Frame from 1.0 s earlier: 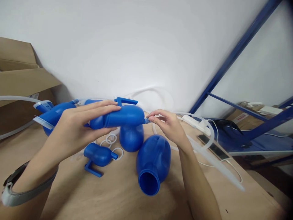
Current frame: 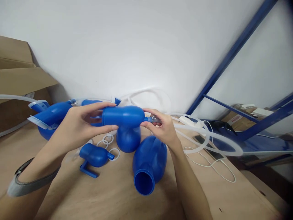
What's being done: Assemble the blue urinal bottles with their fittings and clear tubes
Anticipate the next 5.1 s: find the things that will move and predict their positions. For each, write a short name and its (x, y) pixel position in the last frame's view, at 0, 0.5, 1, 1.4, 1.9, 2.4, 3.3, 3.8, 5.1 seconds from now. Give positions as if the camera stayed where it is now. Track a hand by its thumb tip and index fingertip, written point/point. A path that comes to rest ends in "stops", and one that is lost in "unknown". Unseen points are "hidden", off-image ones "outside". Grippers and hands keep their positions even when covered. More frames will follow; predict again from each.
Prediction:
blue funnel cup with hook: (124, 116) (122, 115) (125, 116) (125, 117) (132, 117) (112, 129) (92, 141) stops
clear plastic tube: (215, 137) (213, 143) (214, 141) (215, 139) (211, 138) (222, 142) (184, 177) stops
left hand: (119, 127)/(116, 106) (115, 126)/(114, 105) (118, 126)/(116, 105) (121, 129)/(116, 107) (116, 130)/(122, 113) unknown
right hand: (138, 123)/(140, 110) (144, 120)/(142, 116) (150, 117)/(147, 116) (140, 123)/(140, 112) (141, 128)/(147, 110) (162, 110)/(162, 110) (126, 113)/(129, 111) (130, 109)/(132, 111) (127, 107)/(131, 107)

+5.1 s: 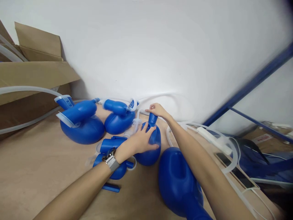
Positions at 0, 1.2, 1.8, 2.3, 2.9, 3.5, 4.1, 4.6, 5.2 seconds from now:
blue urinal bottle: (149, 143) (150, 147) (151, 145) (188, 124) (201, 151) stops
blue urinal bottle: (180, 182) (180, 182) (180, 182) (180, 182) (180, 182) (172, 175) (177, 144) (173, 140) (173, 140)
blue funnel cup with hook: (115, 107) (115, 107) (115, 107) (115, 107) (115, 107) (115, 107) (115, 107) (120, 108) (133, 112)
translucent cap with strap: (102, 103) (102, 103) (102, 103) (102, 103) (102, 103) (102, 103) (102, 103) (111, 106) (122, 109)
left hand: (158, 147)/(155, 127) (159, 150)/(156, 130) (153, 137)/(157, 127) (184, 123)/(194, 120) (201, 142)/(210, 141) (184, 215)/(186, 175) (181, 141)/(183, 131) (117, 114)/(122, 101) (127, 113)/(127, 104)
right hand: (145, 110)/(150, 112) (162, 129)/(157, 125) (204, 185)/(199, 166) (206, 174)/(195, 167) (210, 177)/(198, 172) (208, 190)/(197, 174) (197, 191)/(189, 173) (121, 114)/(128, 100) (135, 117)/(137, 108)

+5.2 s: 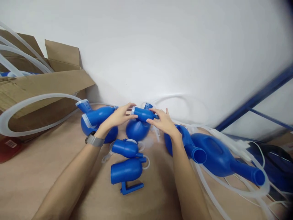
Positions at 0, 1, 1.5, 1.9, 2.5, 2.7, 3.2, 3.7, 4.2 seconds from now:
blue funnel cup with hook: (143, 114) (148, 116) (147, 117) (149, 118) (146, 119) (150, 118) (145, 119) stops
translucent cap with strap: (133, 111) (136, 113) (135, 114) (135, 114) (134, 115) (132, 119) (154, 147) (155, 149) (155, 149)
left hand: (138, 115)/(137, 106) (135, 106)/(134, 106) (138, 105)/(135, 106) (150, 124)/(143, 124) (141, 119)/(133, 115) (139, 121)/(132, 116) (148, 154)/(150, 150) (146, 125)/(143, 113) (143, 126)/(140, 115)
right hand: (145, 119)/(147, 110) (145, 123)/(149, 111) (145, 124)/(148, 112) (145, 123)/(148, 111) (145, 126)/(147, 113) (148, 125)/(150, 112) (164, 109)/(166, 117) (160, 113)/(164, 112) (161, 114)/(164, 112)

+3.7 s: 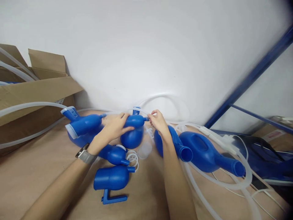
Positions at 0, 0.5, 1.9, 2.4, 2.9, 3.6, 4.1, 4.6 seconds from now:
left hand: (133, 127)/(130, 116) (131, 128)/(128, 117) (132, 126)/(127, 119) (131, 126)/(127, 119) (127, 128)/(129, 121) stops
right hand: (147, 114)/(150, 113) (147, 114)/(150, 112) (146, 117)/(149, 111) (148, 114)/(148, 109) (148, 101)/(149, 107) (158, 105)/(159, 99) (157, 102)/(157, 99) (158, 103)/(158, 102)

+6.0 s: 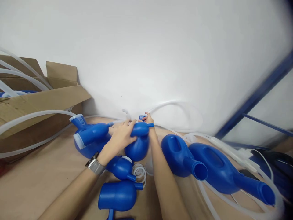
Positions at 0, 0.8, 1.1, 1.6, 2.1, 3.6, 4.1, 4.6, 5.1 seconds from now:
right hand: (138, 117)/(143, 112) (137, 123)/(137, 114) (138, 117)/(136, 113) (138, 113)/(137, 113) (141, 109)/(142, 110) (131, 115)/(140, 115) (132, 115)/(136, 117) (129, 116)/(140, 113) (130, 115)/(139, 115)

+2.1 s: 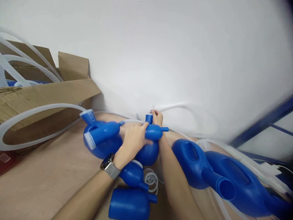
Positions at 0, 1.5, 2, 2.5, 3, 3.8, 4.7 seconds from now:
right hand: (152, 108)/(152, 109) (141, 113)/(151, 114) (142, 113)/(146, 116) (140, 114)/(151, 113) (141, 114)/(150, 115) (142, 112)/(142, 112) (160, 166)/(165, 164)

